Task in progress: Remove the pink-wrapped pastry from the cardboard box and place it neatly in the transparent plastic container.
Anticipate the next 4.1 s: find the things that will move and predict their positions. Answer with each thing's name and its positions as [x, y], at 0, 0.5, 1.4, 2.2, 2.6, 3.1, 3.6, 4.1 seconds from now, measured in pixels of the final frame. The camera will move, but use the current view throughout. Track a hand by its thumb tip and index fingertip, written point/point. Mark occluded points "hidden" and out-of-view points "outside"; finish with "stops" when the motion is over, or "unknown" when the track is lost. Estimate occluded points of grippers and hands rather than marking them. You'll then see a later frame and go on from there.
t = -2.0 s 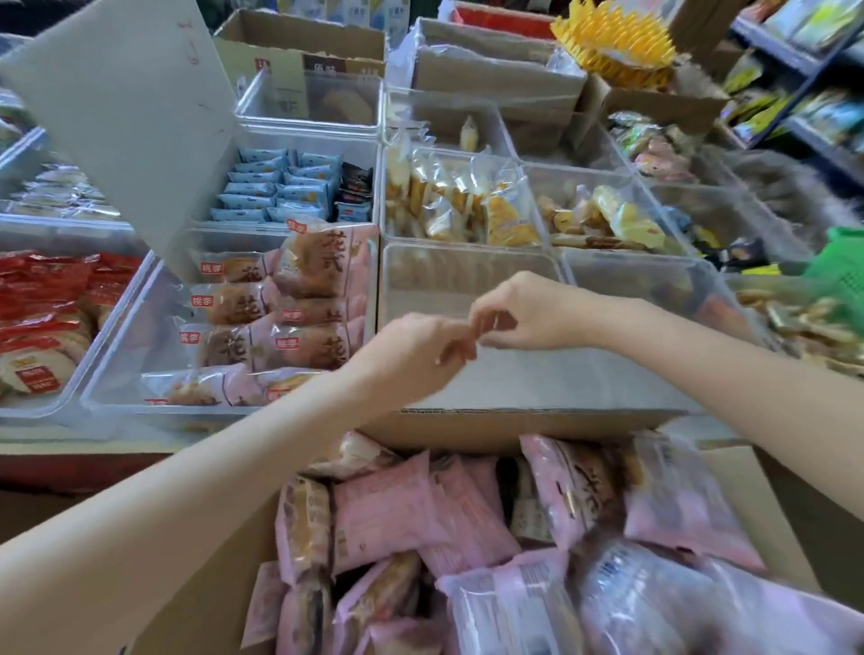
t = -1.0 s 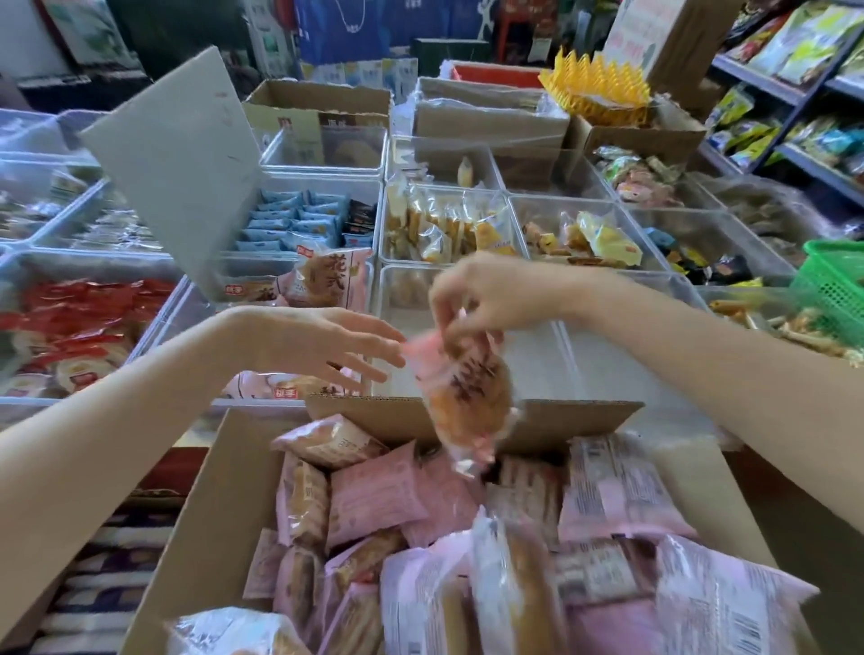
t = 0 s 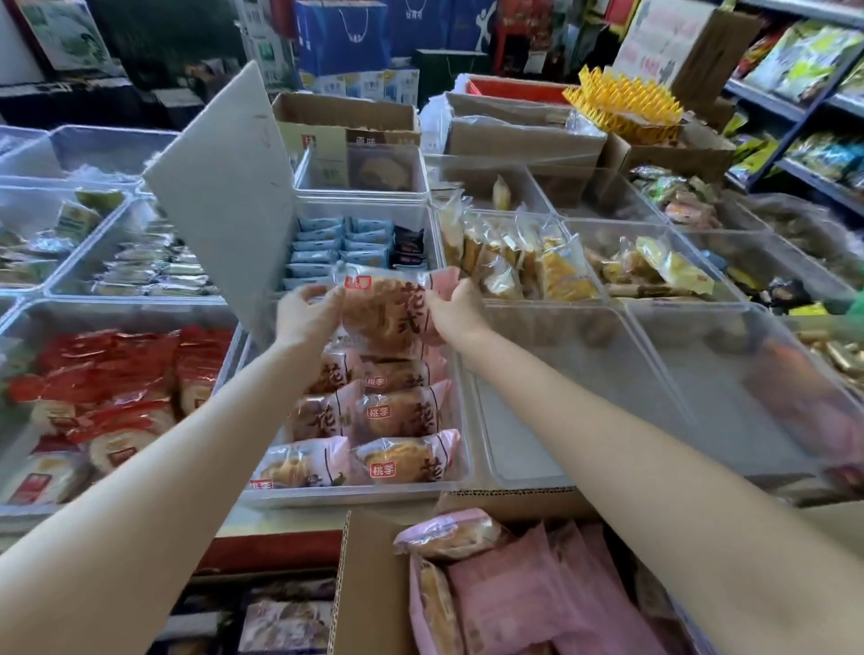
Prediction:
pink-wrapped round pastry: [391, 308] [396, 349] [398, 339] stops
pink-wrapped round pastry: hidden hidden [751, 637] [685, 595] [370, 449] [320, 360] [397, 391] [427, 409]
left hand: [341, 286]/[336, 287] [356, 390]/[365, 327] [684, 607]/[675, 572] unknown
right hand: [429, 285]/[449, 287] [417, 365]/[423, 308] [736, 584]/[692, 545] [534, 425]/[504, 438] [372, 353]/[373, 395] [344, 359]/[357, 323] [425, 378]/[432, 353] [452, 374]/[451, 368]

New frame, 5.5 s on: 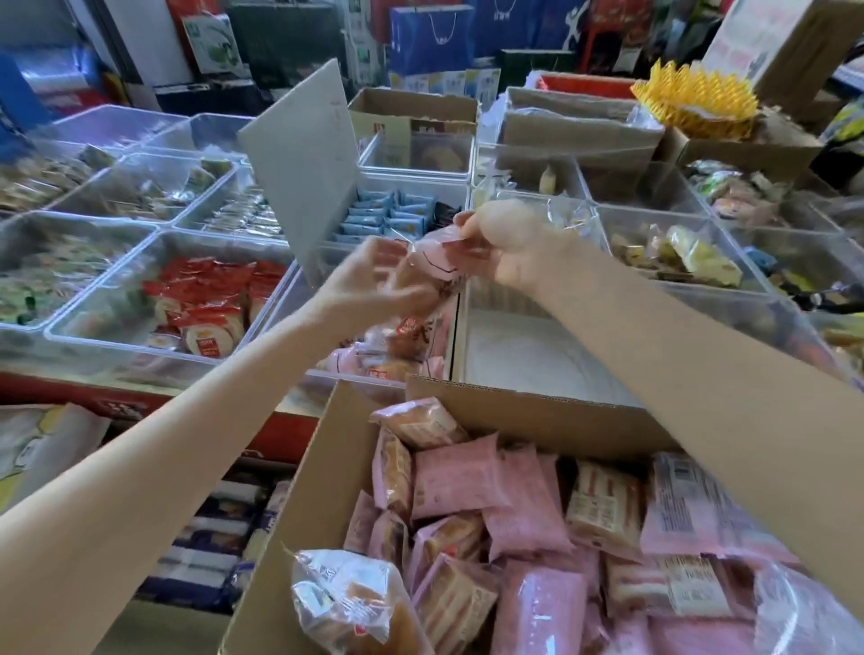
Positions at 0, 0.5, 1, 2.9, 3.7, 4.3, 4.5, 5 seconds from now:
pink-wrapped round pastry: [429, 270] [367, 297] [398, 302] hidden [395, 350] stops
pink-wrapped round pastry: [358, 604] [358, 604] hidden [359, 328] [328, 234] [338, 252] [338, 260] [346, 251]
right hand: [459, 240]/[453, 223] [373, 256]/[379, 254] [403, 296]/[420, 263] [386, 289]/[394, 323] [345, 233]/[339, 208] [350, 230]/[350, 224] [376, 247]/[365, 239] [384, 256]/[378, 260]

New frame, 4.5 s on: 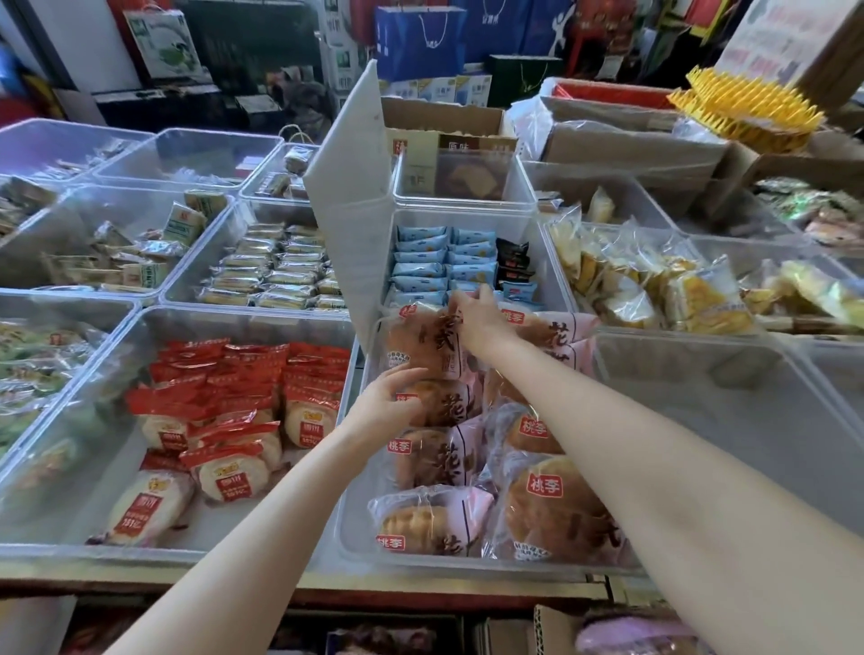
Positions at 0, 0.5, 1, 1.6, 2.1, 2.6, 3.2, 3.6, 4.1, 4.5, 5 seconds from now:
pink-wrapped round pastry: [421, 342] [430, 324] stops
pink-wrapped round pastry: outside outside outside outside outside [619, 431] [421, 368] [434, 368] [440, 387] [430, 378] [430, 378]
left hand: [416, 399]/[434, 363] [489, 373]/[507, 364] outside outside outside [663, 549]/[598, 499] [398, 359]/[390, 320] [421, 360]/[414, 315] [400, 389]/[418, 335] [654, 495]/[664, 431] outside
right hand: [477, 322]/[454, 309] [562, 371]/[542, 372] outside outside outside [650, 419]/[611, 402] [451, 363]/[445, 343] [487, 335]/[464, 343] [502, 359]/[472, 332] [696, 454]/[668, 446] outside

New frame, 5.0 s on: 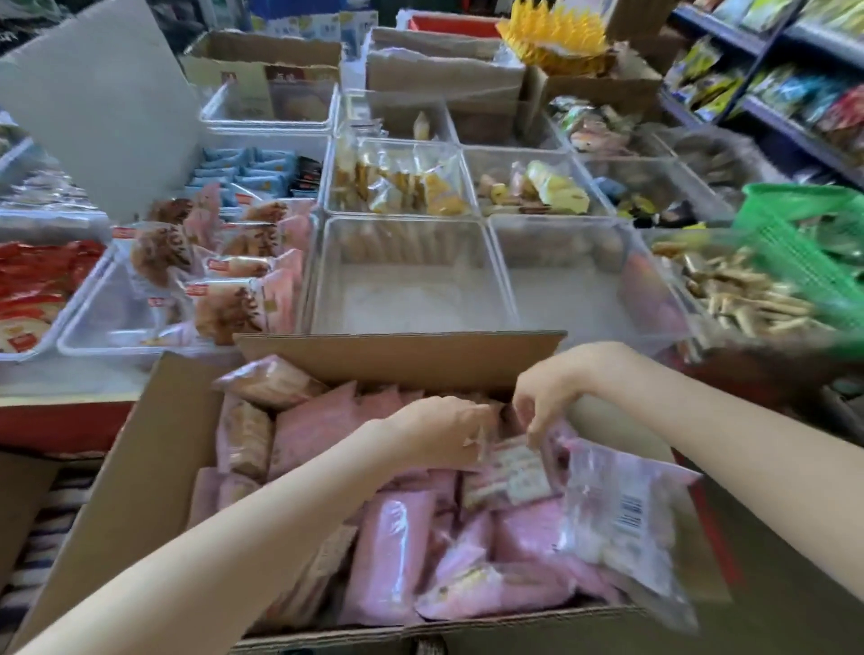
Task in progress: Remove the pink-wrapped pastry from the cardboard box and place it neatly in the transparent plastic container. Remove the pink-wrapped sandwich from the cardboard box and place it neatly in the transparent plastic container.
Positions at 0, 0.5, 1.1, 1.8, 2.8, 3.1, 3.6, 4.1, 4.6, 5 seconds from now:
pink-wrapped round pastry: [624, 520] [583, 456] [294, 248] [80, 214] [141, 276] [152, 285] stops
pink-wrapped sandwich: [270, 382] [270, 382] [270, 382] [270, 382] [270, 382] [270, 382] [270, 382] [270, 382] [270, 382] [294, 388]
left hand: [480, 446]/[484, 428] [555, 493]/[539, 475] [238, 256]/[236, 232] [67, 209]/[50, 174] [127, 265]/[125, 249] [101, 239]/[107, 211] [277, 360]/[309, 342] [384, 445]/[401, 416] [345, 430]/[356, 423] [271, 381]/[290, 364]
right hand: [530, 455]/[540, 438] [536, 400]/[541, 399] [322, 185]/[343, 183] [131, 217]/[159, 141] [178, 252]/[183, 242] [182, 238]/[174, 235] [325, 319]/[318, 327] [512, 444]/[492, 404] [386, 482]/[371, 418] [313, 406]/[298, 359]

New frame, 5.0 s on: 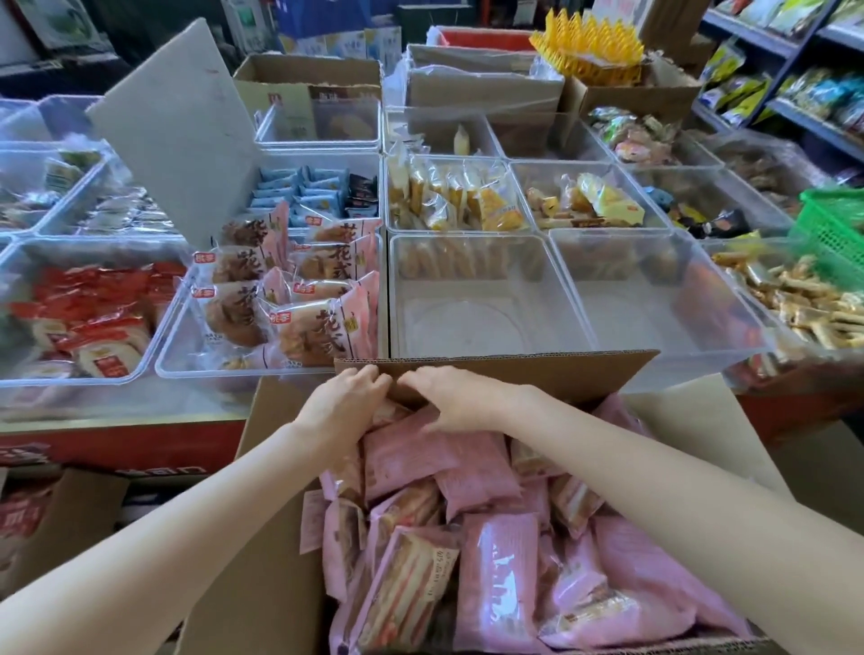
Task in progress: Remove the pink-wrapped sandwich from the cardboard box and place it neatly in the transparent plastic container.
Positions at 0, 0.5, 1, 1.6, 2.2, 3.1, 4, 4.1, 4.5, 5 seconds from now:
pink-wrapped sandwich: [382, 409] [380, 338] [464, 435] [650, 455] [677, 429] [575, 236] [431, 273] [426, 273] [435, 259] [435, 259]
pink-wrapped sandwich: [533, 459] [533, 459] [533, 459] [554, 436] [573, 433] [501, 244] [433, 281] [429, 283] [437, 273] [437, 273]
left hand: [370, 404]/[385, 386] [414, 279]/[419, 278] [462, 384]/[467, 381] [546, 476]/[517, 453] [555, 446]/[559, 424] [470, 244]/[468, 234] [398, 290]/[407, 287] [400, 288]/[404, 290] [420, 261]/[432, 262] [423, 441]/[453, 434]
right hand: [417, 429]/[395, 382] [404, 381]/[428, 367] [477, 406]/[459, 373] [626, 469]/[622, 443] [664, 437]/[648, 418] [552, 248]/[541, 247] [428, 274]/[411, 270] [431, 275]/[417, 261] [438, 278]/[435, 255] [515, 426]/[481, 432]

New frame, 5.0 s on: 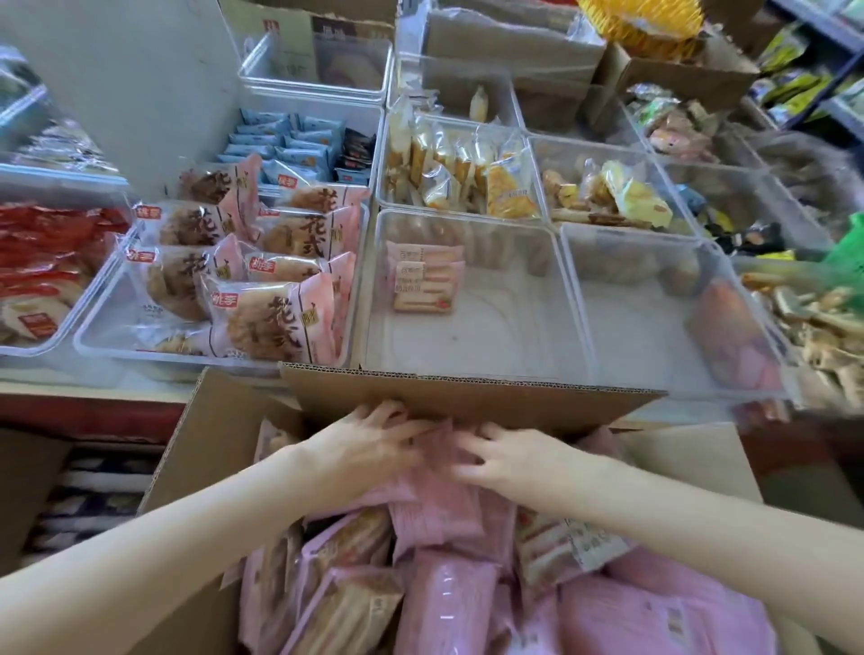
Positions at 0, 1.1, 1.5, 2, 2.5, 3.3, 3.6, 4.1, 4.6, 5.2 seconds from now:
pink-wrapped sandwich: [436, 493] [498, 325] [495, 276] [462, 267] [430, 320] [425, 308] stops
pink-wrapped sandwich: [452, 452] [452, 361] [445, 318] [452, 277] [429, 291] [425, 284] stops
pink-wrapped sandwich: [365, 483] [365, 483] [365, 483] [365, 483] [365, 483] [365, 483] [378, 484] [402, 447] [442, 275] [420, 325]
left hand: [378, 467]/[415, 459] [447, 274]/[465, 294] [438, 228]/[460, 269] [375, 270]/[384, 268] [382, 312]/[383, 309] [408, 304]/[417, 308] [397, 486]/[429, 459] [420, 405]/[453, 385] [438, 242]/[442, 228] [368, 309]/[386, 312]
right hand: [488, 462]/[449, 462] [497, 293]/[470, 292] [494, 275]/[475, 274] [471, 290]/[473, 258] [441, 309]/[411, 283] [440, 275]/[437, 272] [471, 424]/[463, 427] [457, 421]/[455, 376] [471, 300]/[460, 280] [435, 310]/[427, 310]

